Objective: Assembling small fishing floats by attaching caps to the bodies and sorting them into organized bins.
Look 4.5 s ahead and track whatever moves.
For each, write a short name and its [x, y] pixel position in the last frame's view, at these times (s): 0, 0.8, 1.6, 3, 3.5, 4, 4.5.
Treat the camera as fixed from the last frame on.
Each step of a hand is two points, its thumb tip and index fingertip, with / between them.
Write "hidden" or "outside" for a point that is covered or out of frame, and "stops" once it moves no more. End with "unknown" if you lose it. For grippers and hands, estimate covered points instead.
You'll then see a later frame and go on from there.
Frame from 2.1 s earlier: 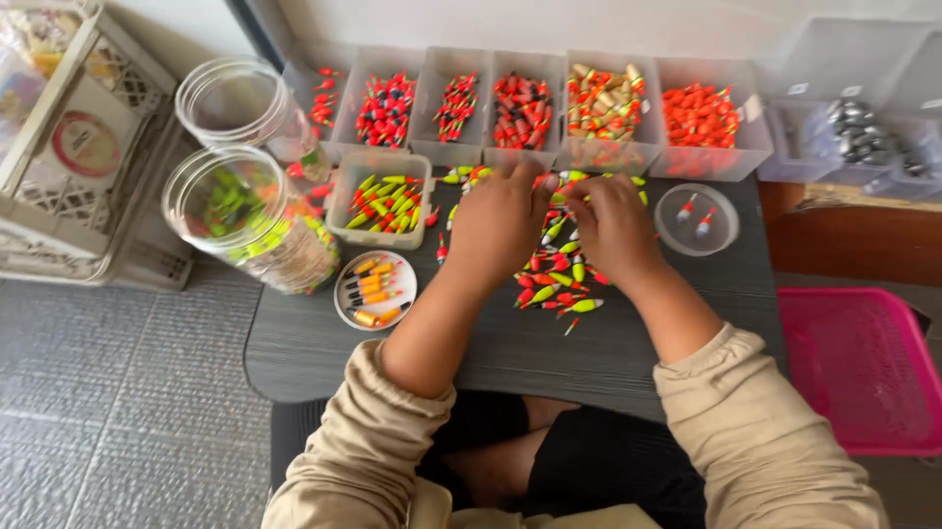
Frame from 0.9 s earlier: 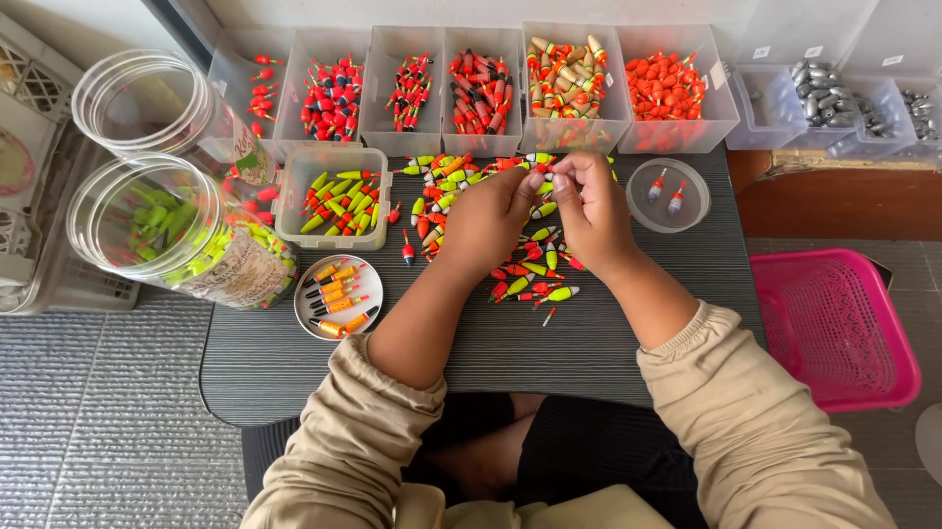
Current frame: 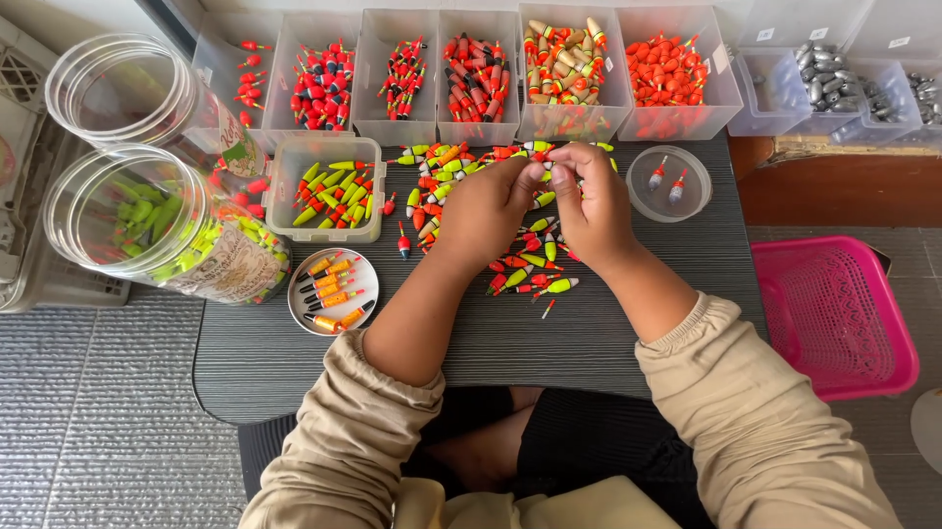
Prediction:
yellow float with white end: hidden hidden [541, 177] [552, 166] [556, 166] [163, 193] hidden
left hand: [535, 167]/[542, 169] [63, 187]/[2, 190] [526, 169]/[530, 189] [547, 181]/[552, 184] [547, 180]/[550, 184] [198, 195]/[152, 190] [352, 183]/[336, 169]
right hand: [565, 164]/[557, 151] [510, 221]/[504, 207] [554, 167]/[534, 157] [568, 153]/[557, 149] [575, 154]/[566, 146] [463, 231]/[454, 216] [437, 249]/[431, 231]

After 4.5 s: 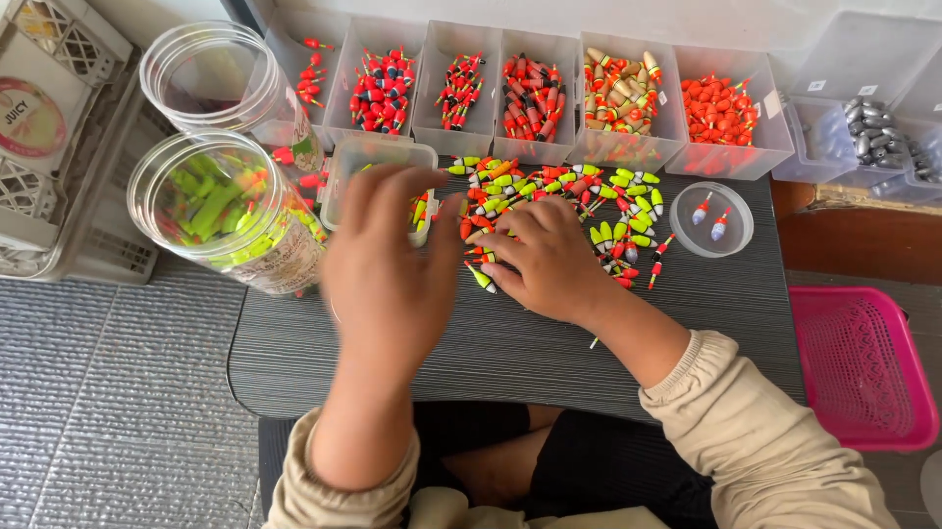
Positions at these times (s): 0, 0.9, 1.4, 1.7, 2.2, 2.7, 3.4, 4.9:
slim yellow and red float: hidden [583, 184] [583, 183] [581, 180] [584, 186] [396, 167] hidden hidden
orange float with black end: hidden hidden hidden hidden hidden hidden [565, 204] [595, 196]
left hand: [451, 194]/[436, 178] [579, 178]/[579, 197] [569, 174]/[573, 190] [569, 168]/[575, 190] [566, 174]/[577, 196] [408, 154]/[391, 166] [565, 186]/[555, 190] [579, 188]/[582, 195]
right hand: [489, 263]/[487, 245] [604, 181]/[592, 183] [601, 179]/[592, 197] [612, 176]/[598, 193] [613, 179]/[599, 199] [566, 221]/[580, 220] [572, 197]/[575, 187] [622, 179]/[607, 170]

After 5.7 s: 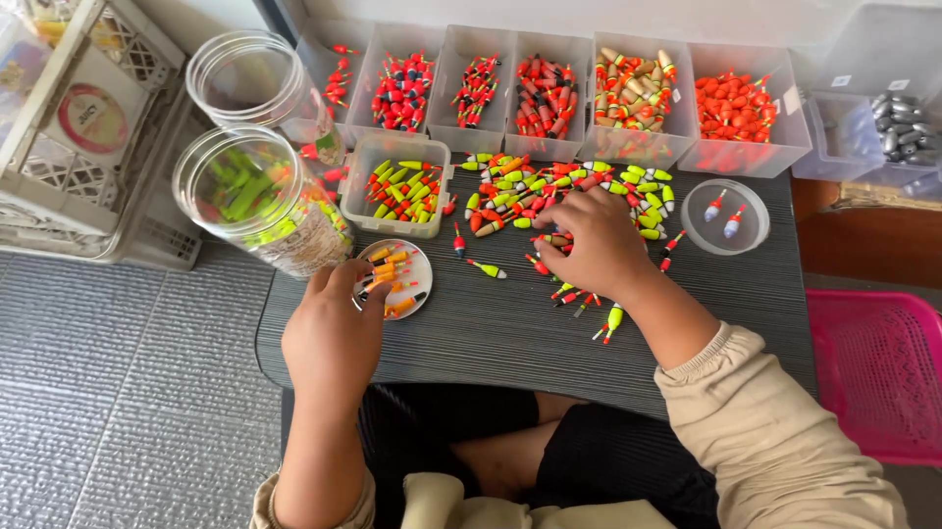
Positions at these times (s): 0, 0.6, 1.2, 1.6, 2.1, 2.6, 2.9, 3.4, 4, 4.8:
small white round dish: [391, 279] [391, 279] [408, 277] [409, 273] [384, 273] stops
tan wooden float: [556, 241] hidden hidden [562, 239] [559, 231] [594, 205] [591, 198] [595, 198] [596, 200] hidden
left hand: [386, 287]/[367, 274] [527, 313]/[526, 303] [423, 320]/[375, 309] [435, 318]/[394, 292] [515, 259]/[498, 233] [601, 196]/[590, 204] [576, 179]/[581, 201] [582, 185]/[586, 203] [578, 185]/[584, 198] [549, 164]/[554, 154]
right hand: [540, 244]/[539, 225] [558, 220]/[565, 214] [564, 227]/[569, 223] [567, 233]/[569, 231] [581, 227]/[577, 223] [603, 204]/[596, 210] [608, 201]/[603, 218] [613, 198]/[604, 215] [613, 198]/[603, 215] [604, 193]/[601, 169]

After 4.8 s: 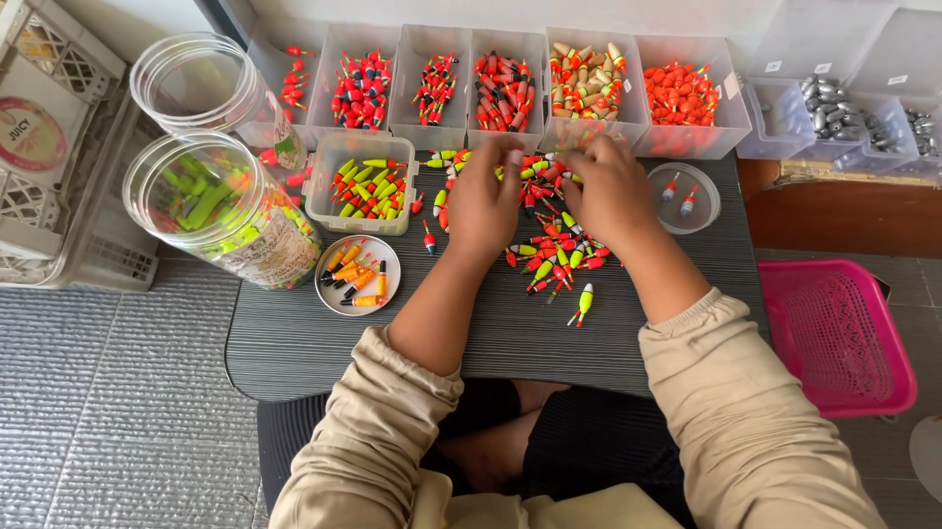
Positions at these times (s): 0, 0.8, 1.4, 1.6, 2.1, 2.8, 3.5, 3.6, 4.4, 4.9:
long reddish-brown float: hidden [566, 182] [567, 182] [569, 184] [568, 182] [538, 91] hidden hidden hidden hidden
left hand: [512, 155]/[517, 145] [554, 183]/[557, 171] [549, 177]/[555, 186] [553, 185]/[558, 182] [554, 182]/[557, 177] [488, 148]/[486, 132] [511, 177]/[514, 167] [510, 193]/[512, 185] [594, 383]/[582, 319] [589, 360]/[564, 290]
right hand: [568, 181]/[563, 158] [590, 174]/[573, 166] [590, 171]/[579, 161] [590, 172]/[581, 162] [587, 170]/[576, 164] [555, 94]/[552, 83] [534, 223]/[536, 201] [564, 246]/[566, 228] [650, 278]/[652, 273] [644, 283]/[645, 278]

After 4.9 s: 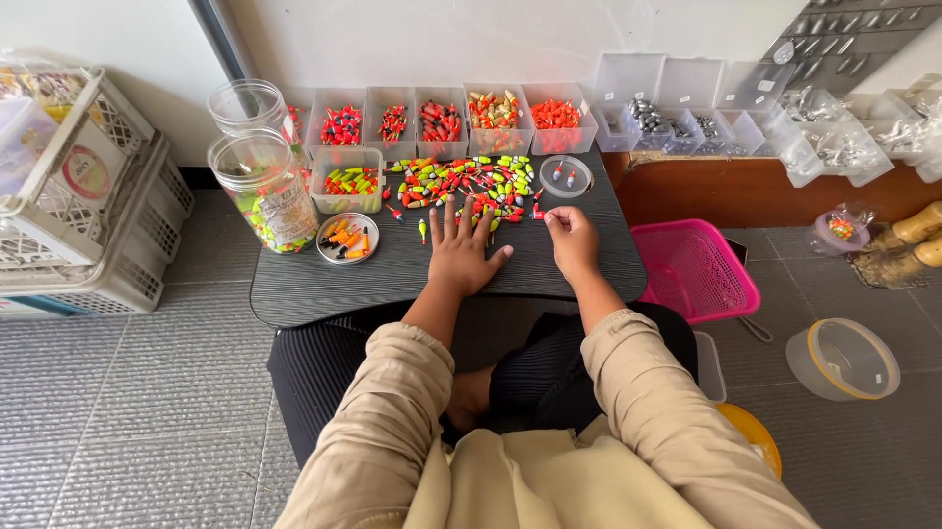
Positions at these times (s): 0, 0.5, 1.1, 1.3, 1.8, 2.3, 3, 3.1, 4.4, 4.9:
red and navy float: [539, 215] [500, 191] [477, 157] [477, 151] [478, 150] [396, 79] hidden hidden hidden hidden
left hand: [513, 248]/[492, 212] [496, 188]/[499, 198] [473, 150]/[474, 149] [470, 147]/[473, 148] [466, 141]/[475, 157] [488, 177]/[480, 185] [481, 167]/[481, 162] [462, 152]/[459, 141] [487, 155]/[485, 148] [488, 156]/[486, 148]
right hand: [549, 217]/[550, 215] [503, 184]/[503, 183] [491, 152]/[488, 167] [486, 146]/[485, 156] [485, 144]/[486, 156] [407, 70]/[408, 84] [440, 152]/[438, 151] [437, 153]/[432, 146] [507, 147]/[507, 165] [507, 144]/[507, 162]

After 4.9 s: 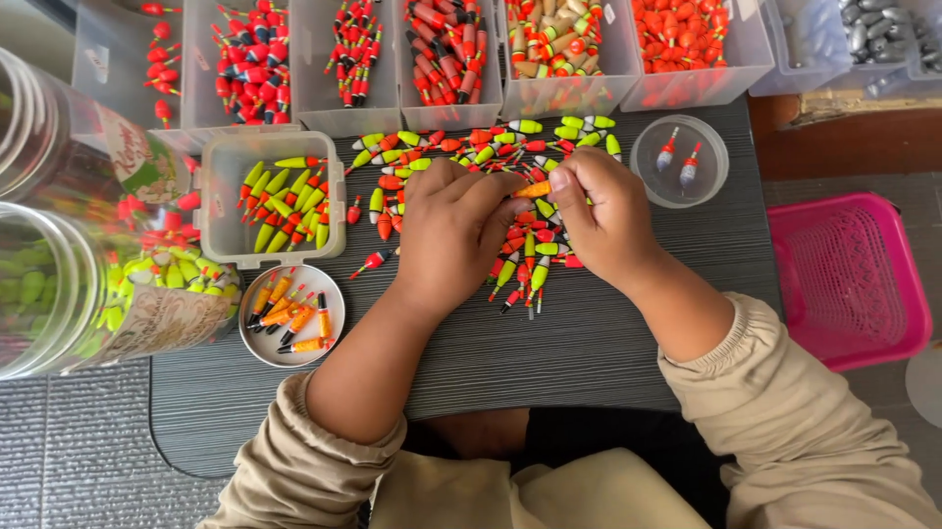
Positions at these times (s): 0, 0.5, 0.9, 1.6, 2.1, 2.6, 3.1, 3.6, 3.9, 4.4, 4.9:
orange float with black end: [534, 190] [530, 193] [296, 318] hidden hidden hidden hidden hidden hidden hidden hidden
left hand: [523, 202]/[520, 183] [520, 201]/[517, 187] [294, 326]/[278, 306] [479, 203]/[476, 195] [464, 185]/[463, 165] [474, 178]/[479, 168] [504, 205]/[504, 217] [504, 202]/[501, 204] [492, 198]/[499, 213] [498, 204]/[500, 194] [495, 255]/[519, 241]
right hand: [565, 170]/[559, 197] [559, 176]/[552, 204] [504, 283]/[490, 272] [529, 215]/[527, 197] [500, 251]/[499, 243] [509, 232]/[510, 225] [530, 211]/[520, 210] [527, 210]/[519, 221] [522, 208]/[517, 218] [526, 200]/[521, 220] [694, 83]/[685, 68]

